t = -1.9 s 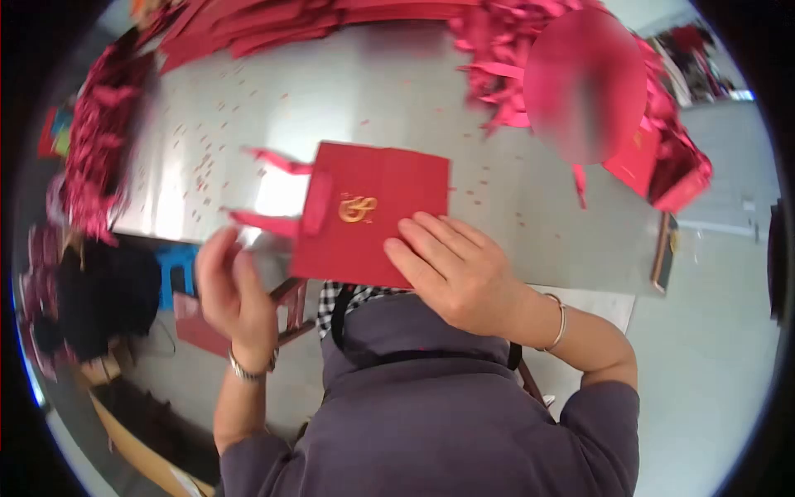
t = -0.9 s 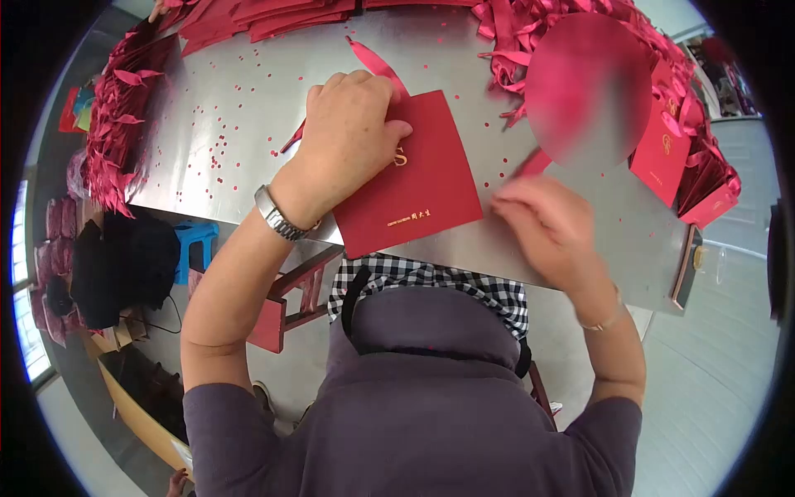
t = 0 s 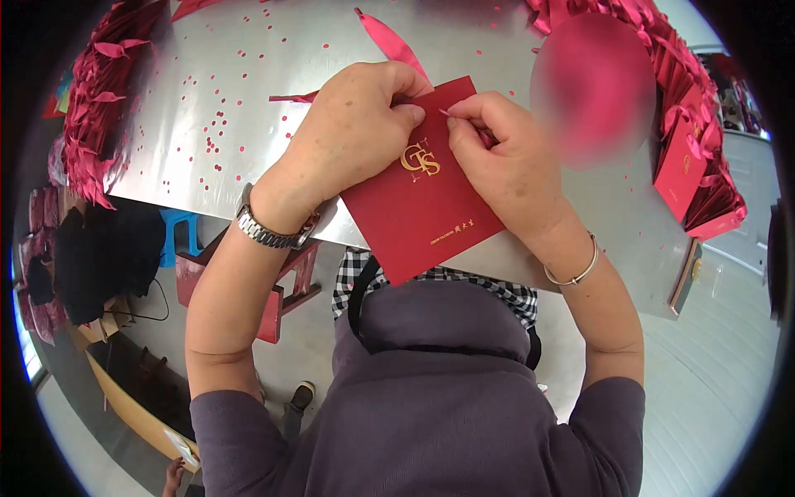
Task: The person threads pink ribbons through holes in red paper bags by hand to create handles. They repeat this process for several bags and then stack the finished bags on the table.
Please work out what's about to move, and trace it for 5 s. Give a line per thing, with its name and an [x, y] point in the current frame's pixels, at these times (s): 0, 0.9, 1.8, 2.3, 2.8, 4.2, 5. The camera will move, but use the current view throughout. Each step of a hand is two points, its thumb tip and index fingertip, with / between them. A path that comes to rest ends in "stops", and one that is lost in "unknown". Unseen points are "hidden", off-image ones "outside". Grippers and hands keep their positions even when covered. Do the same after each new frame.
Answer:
red paper bag with pink ribbon handles: [420, 180] [419, 172] [415, 179] [411, 175] [404, 176] [413, 168] [421, 179]
pink satin ribbon: [452, 117] [448, 109] [429, 102] [419, 99] [401, 105] [409, 100] hidden
left hand: [412, 111]/[418, 100] [409, 109]/[413, 97] [405, 110]/[412, 88] [406, 105]/[416, 94] [398, 107]/[408, 98] [400, 104]/[404, 90] [405, 111]/[415, 90]
right hand: [457, 120]/[460, 119] [458, 112]/[466, 111] [444, 112]/[457, 116] [446, 100]/[452, 96] [439, 107]/[446, 108] [436, 102]/[437, 96] [430, 99]/[436, 95]

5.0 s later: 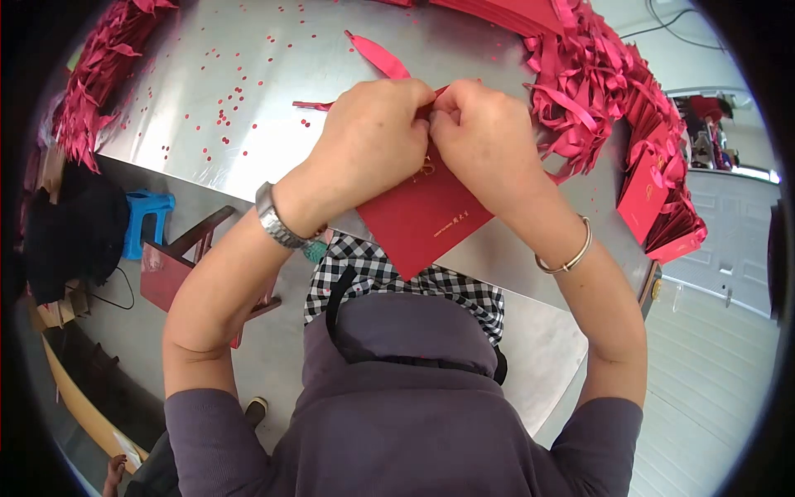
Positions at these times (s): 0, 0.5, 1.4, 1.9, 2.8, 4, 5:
red paper bag with pink ribbon handles: [422, 181] [431, 190] [454, 184] [447, 184] [456, 201] [433, 186] [437, 180]
pink satin ribbon: hidden hidden [490, 149] [538, 185] [483, 148] [432, 185] hidden
left hand: [420, 119]/[428, 103] [440, 107]/[449, 122] [381, 180]/[372, 148] [377, 167]/[369, 135] [396, 168]/[396, 152] [373, 156]/[375, 147] [370, 152]/[381, 146]
right hand: [442, 112]/[446, 111] [448, 133]/[464, 113] [500, 182]/[504, 141] [586, 280]/[590, 234] [436, 182]/[442, 172] [404, 153]/[406, 144] [409, 152]/[400, 123]

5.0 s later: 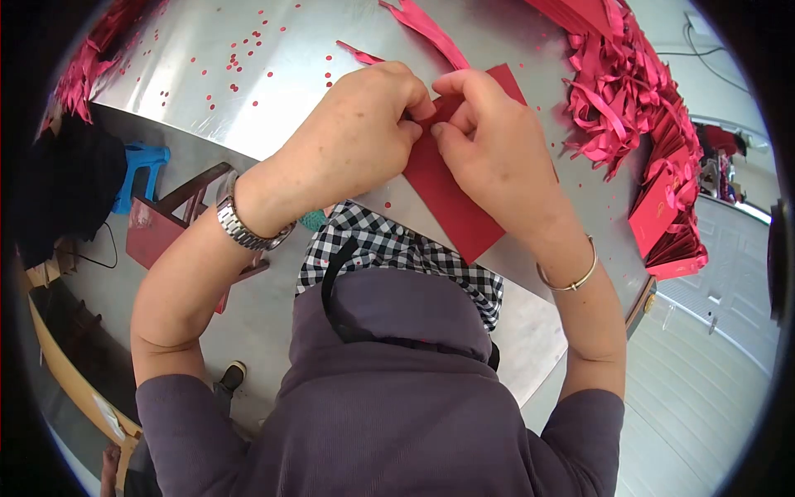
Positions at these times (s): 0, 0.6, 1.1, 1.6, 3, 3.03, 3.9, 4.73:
red paper bag with pink ribbon handles: [475, 164] [480, 167] [470, 166] [473, 161] [508, 157] [509, 157] [507, 143] [509, 140]
pink satin ribbon: hidden [466, 132] [454, 133] hidden hidden hidden [530, 153] [528, 160]
left hand: [405, 121]/[418, 117] [427, 117]/[427, 109] [408, 109]/[414, 106] [410, 110]/[411, 103] [437, 120]/[440, 113] [437, 120]/[441, 112] [425, 117]/[436, 113] [434, 118]/[441, 118]
right hand: [449, 128]/[444, 96] [461, 145]/[479, 109] [452, 141]/[458, 134] [448, 121]/[452, 109] [459, 128]/[470, 114] [460, 129]/[472, 115] [558, 151]/[566, 127] [514, 172]/[529, 158]

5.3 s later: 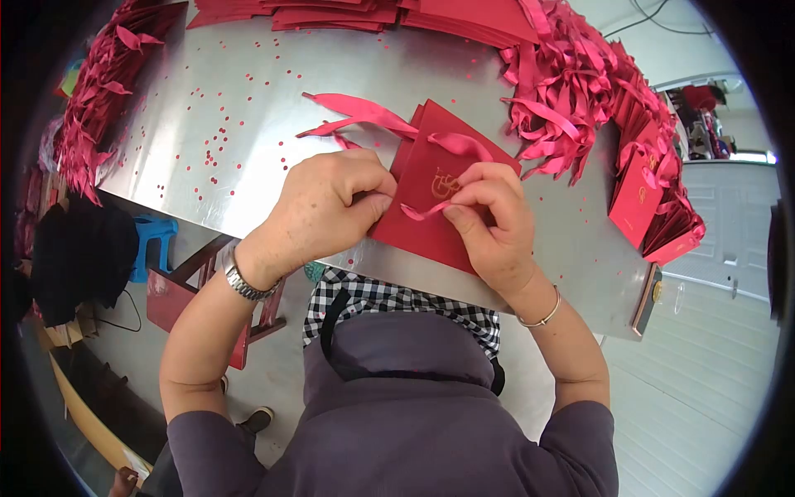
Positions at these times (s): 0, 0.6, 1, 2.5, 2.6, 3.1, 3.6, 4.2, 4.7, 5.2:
red paper bag with pink ribbon handles: [447, 186] [397, 162] [381, 163] [375, 168] [374, 167] [368, 168] [369, 169] [611, 213] [654, 217] [662, 185]
pink satin ribbon: [472, 174] [425, 171] [359, 159] [327, 149] [328, 150] [333, 151] [323, 150] [557, 149] [669, 199] [675, 166]
left hand: [378, 204]/[381, 197] [312, 176]/[318, 166] [224, 153]/[226, 148] [311, 82]/[316, 80] [299, 76]/[303, 75] [281, 70]/[286, 71] [277, 184]/[274, 187] [475, 199]/[482, 156] [636, 202]/[622, 161] [629, 183]/[633, 163]
right hand: [444, 207]/[455, 202] [417, 226]/[433, 161] [404, 228]/[433, 138] [404, 227]/[411, 169] [404, 228]/[411, 170] [402, 227]/[408, 170] [401, 228]/[410, 169] [586, 199]/[615, 160] [650, 241]/[657, 241] [651, 219]/[672, 213]

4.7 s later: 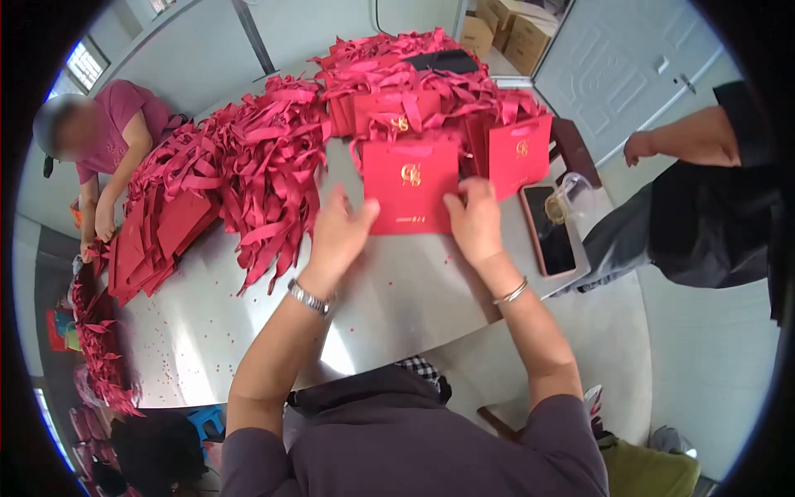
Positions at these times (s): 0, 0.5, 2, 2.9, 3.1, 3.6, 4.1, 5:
red paper bag with pink ribbon handles: [411, 185] [407, 140] [401, 147] stops
pink satin ribbon: [414, 149] [401, 109] stops
loose pile of folded red bags: [137, 246] [137, 246] [137, 246] [147, 289] [153, 279] [139, 273] [142, 284] [142, 284]
stack of flat red paper bags: [184, 224] [184, 224] [189, 194] [222, 287] [224, 285] [224, 285] [220, 284] [220, 299]
small stack of flat red paper bags: hidden hidden hidden [176, 216] [176, 216] [176, 216] [176, 214] [197, 297]
flat red paper bag with gold logo: hidden hidden hidden [175, 213] [175, 213] [175, 213] [174, 212] [187, 299]
left hand: [372, 202]/[341, 182] [379, 179]/[368, 159] [156, 232]/[173, 234] [171, 348]/[135, 340] [170, 331]/[143, 321] [162, 301]/[139, 290] [209, 328]/[179, 305] [185, 313]/[188, 302]
right hand: [449, 197]/[460, 187] [432, 177]/[457, 141] [198, 201]/[207, 153] [232, 303]/[218, 249] [187, 257]/[173, 229] [186, 220]/[182, 212] [193, 224]/[184, 221] [225, 319]/[198, 296]

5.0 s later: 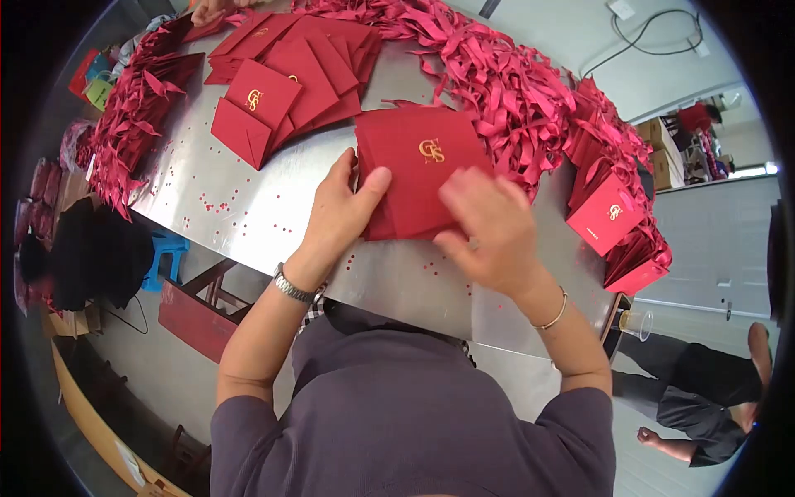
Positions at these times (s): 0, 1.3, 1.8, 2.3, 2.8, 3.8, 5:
stack of flat red paper bags: [420, 189] [410, 149] stops
small stack of flat red paper bags: [420, 171] [399, 186] [403, 203] stops
flat red paper bag with gold logo: [429, 168] [407, 223] [419, 230] [428, 241] [426, 244] [412, 260] [387, 269]
pink satin ribbon: hidden hidden [507, 188] [552, 234] [564, 223] [510, 245] [502, 245]
left hand: [382, 169]/[359, 154] [385, 242]/[353, 190] [414, 211]/[424, 178] [418, 210]/[427, 183] [419, 216]/[416, 190] [409, 232]/[405, 218] [399, 229]/[408, 229]
right hand: [453, 223]/[454, 181] [432, 262]/[449, 229] [488, 210]/[499, 193] [568, 254]/[571, 248] [535, 221]/[535, 222] [434, 245]/[439, 243] [416, 246]/[429, 248]

